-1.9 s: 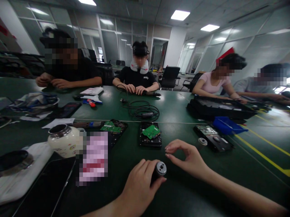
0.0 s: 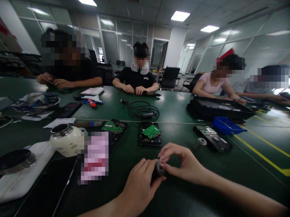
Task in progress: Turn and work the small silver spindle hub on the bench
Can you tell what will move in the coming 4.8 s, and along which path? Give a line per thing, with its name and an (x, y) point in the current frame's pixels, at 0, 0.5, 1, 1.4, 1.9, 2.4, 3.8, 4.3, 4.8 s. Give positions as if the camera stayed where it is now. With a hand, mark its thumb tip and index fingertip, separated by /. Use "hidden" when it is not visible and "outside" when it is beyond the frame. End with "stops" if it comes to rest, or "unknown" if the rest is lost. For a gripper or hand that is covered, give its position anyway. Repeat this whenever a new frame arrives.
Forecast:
small silver cylindrical spindle hub: (159, 169) (160, 169) (160, 169) (159, 169) (159, 171) outside hidden hidden outside
left hand: (161, 177)/(162, 167) (161, 178)/(162, 165) (162, 177)/(161, 164) (161, 177)/(162, 165) (159, 175)/(161, 163) outside unknown
right hand: (163, 166)/(160, 161) (166, 158)/(166, 154) (166, 153)/(166, 147) (163, 166)/(164, 165) (164, 168)/(159, 169) unknown

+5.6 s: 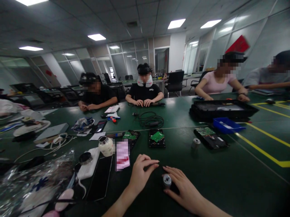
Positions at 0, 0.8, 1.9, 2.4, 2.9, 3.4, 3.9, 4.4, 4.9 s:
left hand: (158, 166)/(160, 163) (168, 179)/(170, 177) (156, 169)/(156, 160) (168, 178)/(169, 176) (168, 182)/(169, 173) (153, 165)/(153, 163) (166, 179)/(166, 176) (166, 180)/(170, 176) (159, 167)/(158, 164)

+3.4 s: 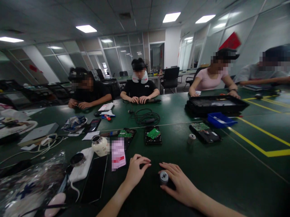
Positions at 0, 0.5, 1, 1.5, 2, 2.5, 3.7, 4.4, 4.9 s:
left hand: (149, 162)/(149, 161) (163, 176)/(163, 173) (163, 177)/(166, 173) (155, 165)/(154, 162) (153, 163)/(152, 164) (162, 176)/(160, 179) (161, 173)/(157, 178) (168, 191)/(159, 162) (168, 189)/(161, 167)
right hand: (163, 188)/(160, 174) (163, 187)/(159, 173) (164, 186)/(158, 171) (163, 187)/(159, 173) (163, 187)/(159, 173) (164, 186)/(158, 172) (164, 187)/(158, 172) (165, 177)/(162, 174) (178, 166)/(175, 165)

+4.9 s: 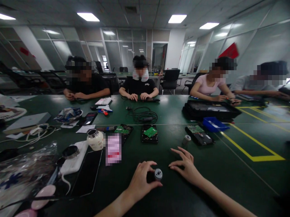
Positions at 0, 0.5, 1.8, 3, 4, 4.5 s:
left hand: (161, 186)/(157, 165) (162, 187)/(157, 168) (162, 187)/(158, 170) (161, 186)/(157, 169) outside outside/(177, 201)
right hand: (172, 165)/(170, 164) (160, 172)/(157, 171) (166, 162)/(166, 159) (158, 175)/(154, 169) (171, 160)/(168, 157) (171, 162)/(169, 158)

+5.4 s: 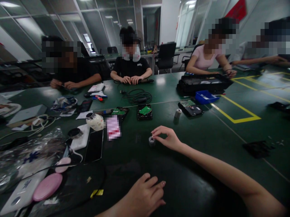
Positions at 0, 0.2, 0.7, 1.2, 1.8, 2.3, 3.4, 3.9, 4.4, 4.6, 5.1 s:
left hand: (165, 203)/(163, 193) (164, 204)/(162, 196) (162, 190)/(162, 188) (159, 187)/(164, 185) (160, 187)/(161, 180) (160, 175)/(159, 175) (141, 142)/(141, 151) (145, 142)/(144, 145) (142, 141)/(143, 149) (141, 141)/(144, 147) (154, 139)/(155, 136)
right hand: (154, 137)/(153, 137) (153, 138)/(153, 138) (151, 139)/(150, 139) (150, 140)/(146, 140) (150, 142)/(149, 140) (151, 143)/(149, 138) outside/(156, 188) unknown

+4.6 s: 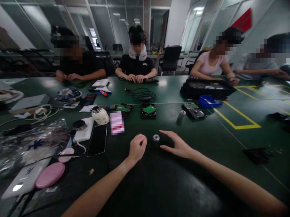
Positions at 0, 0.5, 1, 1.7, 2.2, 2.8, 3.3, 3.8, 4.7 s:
left hand: (146, 138)/(148, 144) (159, 137)/(160, 135) (143, 137)/(144, 136) (158, 136)/(160, 136) (157, 137)/(160, 134) (149, 128)/(148, 126) (150, 130)/(151, 127) (157, 135)/(160, 132) (146, 129)/(147, 126)
right hand: (165, 148)/(162, 132) (154, 143)/(151, 135) (154, 144)/(152, 137) (154, 146)/(151, 134) (154, 145)/(150, 133) (153, 145)/(150, 132) (155, 144)/(150, 131) (155, 144)/(150, 132) (153, 145)/(150, 129)

